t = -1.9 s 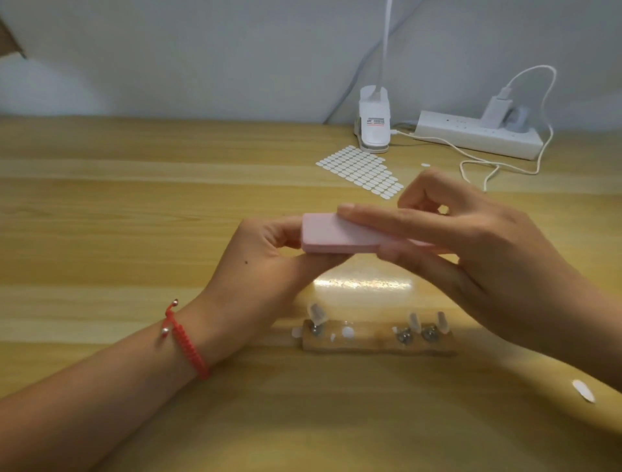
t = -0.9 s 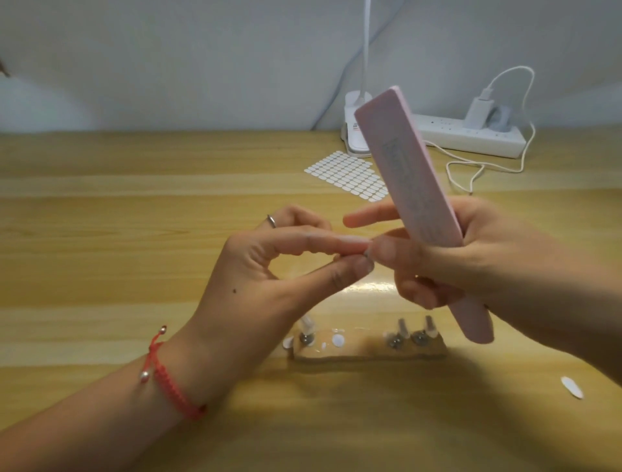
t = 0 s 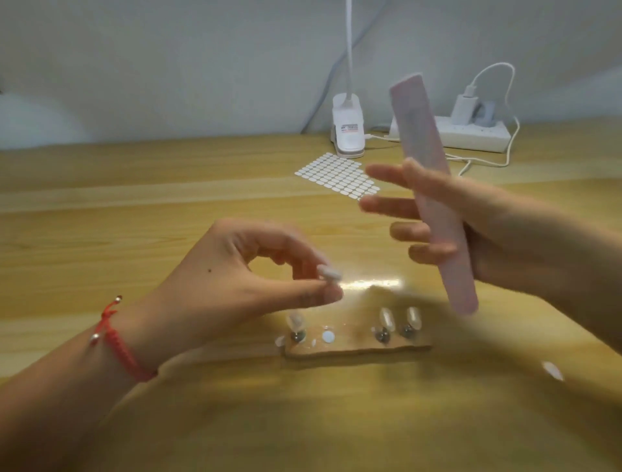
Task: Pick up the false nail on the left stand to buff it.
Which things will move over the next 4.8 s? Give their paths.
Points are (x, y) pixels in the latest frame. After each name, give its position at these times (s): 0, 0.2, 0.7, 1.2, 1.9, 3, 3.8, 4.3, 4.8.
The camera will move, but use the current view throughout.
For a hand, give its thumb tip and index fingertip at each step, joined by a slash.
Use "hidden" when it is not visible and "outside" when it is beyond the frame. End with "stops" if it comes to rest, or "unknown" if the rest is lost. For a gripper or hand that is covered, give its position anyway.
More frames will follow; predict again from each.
pink nail buffer: (436, 197) (450, 212) (445, 216) (440, 222) (436, 209) (344, 228) (392, 187) (360, 216) (394, 191)
translucent false nail on a metal holder: (328, 272) (332, 311) hidden hidden (328, 323) stops
translucent false nail on a metal holder: (387, 319) (387, 319) (387, 319) (393, 337) (331, 223) hidden (330, 232) (322, 224) (313, 215)
left hand: (350, 304)/(347, 285) (350, 345)/(340, 322) (407, 348)/(381, 320) (407, 357)/(384, 355) (345, 252)/(339, 222) (326, 240)/(337, 222) (334, 246)/(343, 222) (315, 231)/(325, 215) (341, 242)/(323, 208)
right hand: (397, 180)/(360, 179) (424, 176)/(394, 183) (417, 188)/(391, 188) (434, 166)/(387, 194) (414, 182)/(394, 165) (348, 249)/(314, 209) (366, 217)/(359, 145) (364, 233)/(314, 189) (389, 207)/(364, 154)

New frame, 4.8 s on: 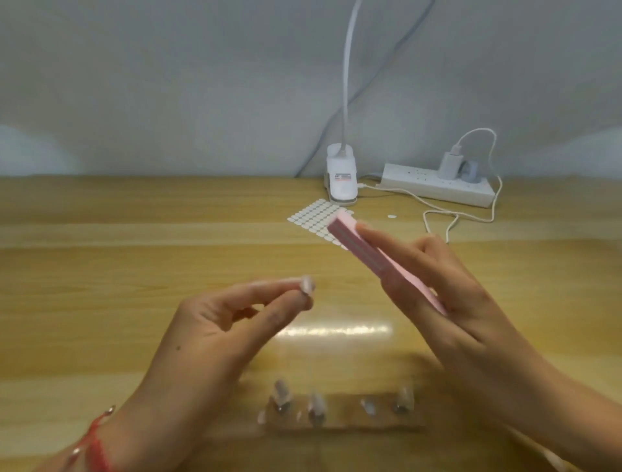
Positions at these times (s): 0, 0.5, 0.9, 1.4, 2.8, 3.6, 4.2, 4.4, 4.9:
pink nail buffer: (391, 266) (406, 276) (399, 261) (359, 272) (321, 338) (401, 237) (413, 279) stops
translucent false nail on a metal holder: (307, 285) (310, 290) (315, 300) hidden hidden (329, 330) stops
left hand: (335, 318)/(317, 278) (311, 335)/(310, 299) (307, 328)/(328, 309) (321, 335)/(335, 336) (313, 341)/(338, 336) (319, 341)/(336, 340) (343, 383)/(337, 335) (349, 362)/(340, 330) (340, 350)/(341, 323)
right hand: (385, 281)/(361, 227) (387, 284)/(365, 249) (398, 287)/(369, 270) (362, 301)/(326, 302) (311, 391)/(289, 373) (401, 255)/(387, 225) (335, 355)/(326, 310) (339, 346)/(330, 314) (342, 336)/(338, 315)

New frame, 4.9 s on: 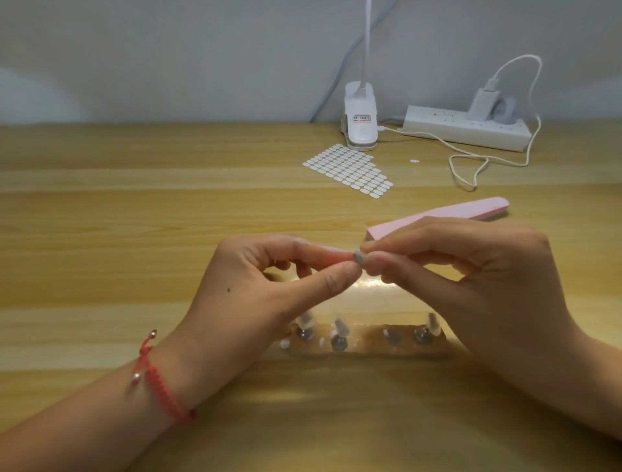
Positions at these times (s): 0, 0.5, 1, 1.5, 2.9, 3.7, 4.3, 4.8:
pink nail buffer: (439, 215) (439, 215) (439, 215) (439, 215) (439, 215) (439, 215) (432, 226) (407, 180)
translucent false nail on a metal holder: (359, 257) (359, 258) (351, 245) (409, 260) hidden hidden (326, 213) (323, 220)
left hand: (369, 272)/(368, 249) (382, 278)/(365, 251) (373, 274)/(365, 242) (410, 287)/(419, 262) (438, 305)/(438, 291) (440, 311)/(439, 299) (330, 237)/(335, 220) (324, 246)/(336, 232)
right hand: (369, 262)/(365, 241) (361, 266)/(364, 246) (380, 258)/(359, 238) (401, 171)/(395, 299) (378, 227)/(393, 338) (396, 229)/(413, 339) (410, 233)/(380, 219) (411, 221)/(373, 209)

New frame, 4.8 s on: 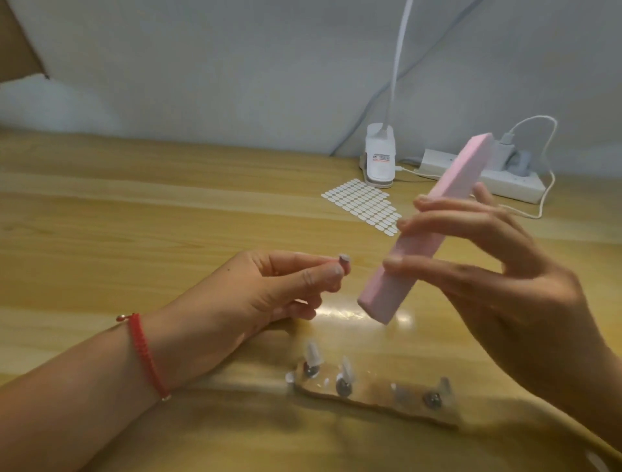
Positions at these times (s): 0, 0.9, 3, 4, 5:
pink nail buffer: (428, 229) (388, 261) hidden (360, 302) (219, 245)
translucent false nail on a metal holder: (344, 259) hidden hidden hidden (348, 279)
left hand: (344, 285)/(354, 271) (348, 303)/(368, 302) unknown
right hand: (428, 267)/(393, 253) (379, 305)/(350, 296) unknown

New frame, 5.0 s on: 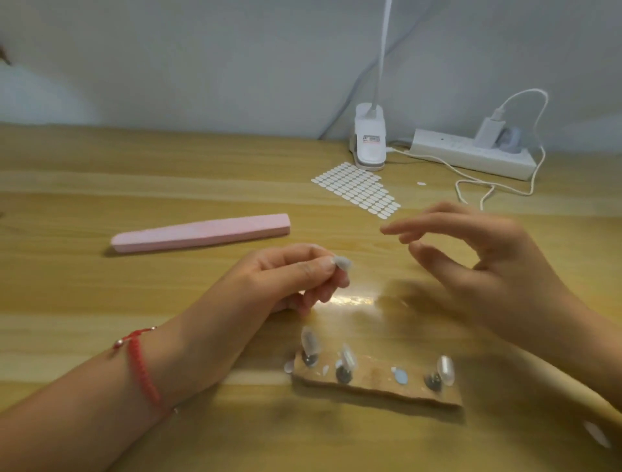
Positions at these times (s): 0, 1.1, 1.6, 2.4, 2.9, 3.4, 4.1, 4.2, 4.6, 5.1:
pink nail buffer: (202, 234) (427, 158) (362, 262) (352, 289) (375, 260) (376, 248) (361, 292) (350, 295) (382, 241) (388, 243)
translucent false nail on a metal holder: (341, 262) (329, 246) (341, 252) (346, 259) (349, 263) (349, 264) (347, 266) (344, 259) stops
left hand: (339, 268)/(355, 290) (320, 253)/(340, 277) (349, 285)/(357, 273) (345, 266)/(366, 270) (352, 271)/(360, 274) (348, 267)/(361, 278) (350, 267)/(350, 282) (342, 269)/(350, 280) (340, 270)/(350, 278) (354, 261)/(354, 272)
right hand: (406, 245)/(378, 232) (422, 240)/(394, 197) (396, 266)/(353, 229) (376, 278)/(336, 265) (395, 255)/(366, 234) (398, 254)/(365, 229) (386, 277)/(347, 265) (378, 285)/(337, 276) (398, 254)/(367, 227) (386, 260)/(354, 239)

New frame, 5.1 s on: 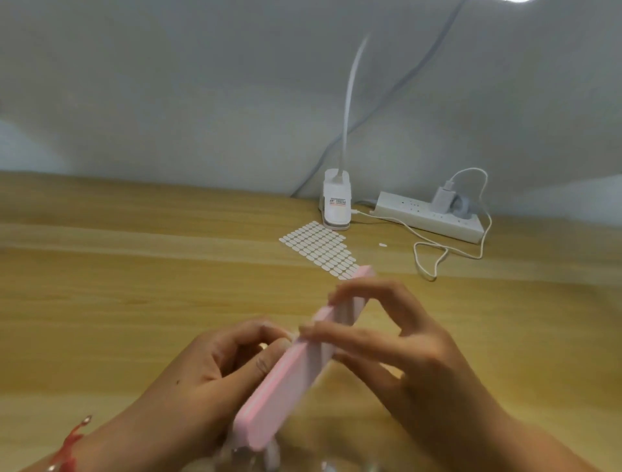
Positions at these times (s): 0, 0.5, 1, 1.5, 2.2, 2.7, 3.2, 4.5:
pink nail buffer: (306, 355) (305, 354) (295, 380) (315, 357) (302, 354) (285, 388) (298, 369) (275, 397)
left hand: (297, 346)/(302, 352) (280, 367)/(282, 341) (303, 371)/(316, 348) (313, 379)/(310, 351) (280, 351)/(300, 301) (285, 352)/(303, 314) (284, 357)/(305, 314) (285, 366)/(313, 334)
right hand: (332, 341)/(301, 322) (330, 343)/(297, 332) (329, 356)/(285, 353) (341, 334)/(304, 326) (339, 332)/(302, 315) (330, 355)/(276, 359) (342, 336)/(293, 327) (307, 361)/(271, 340)

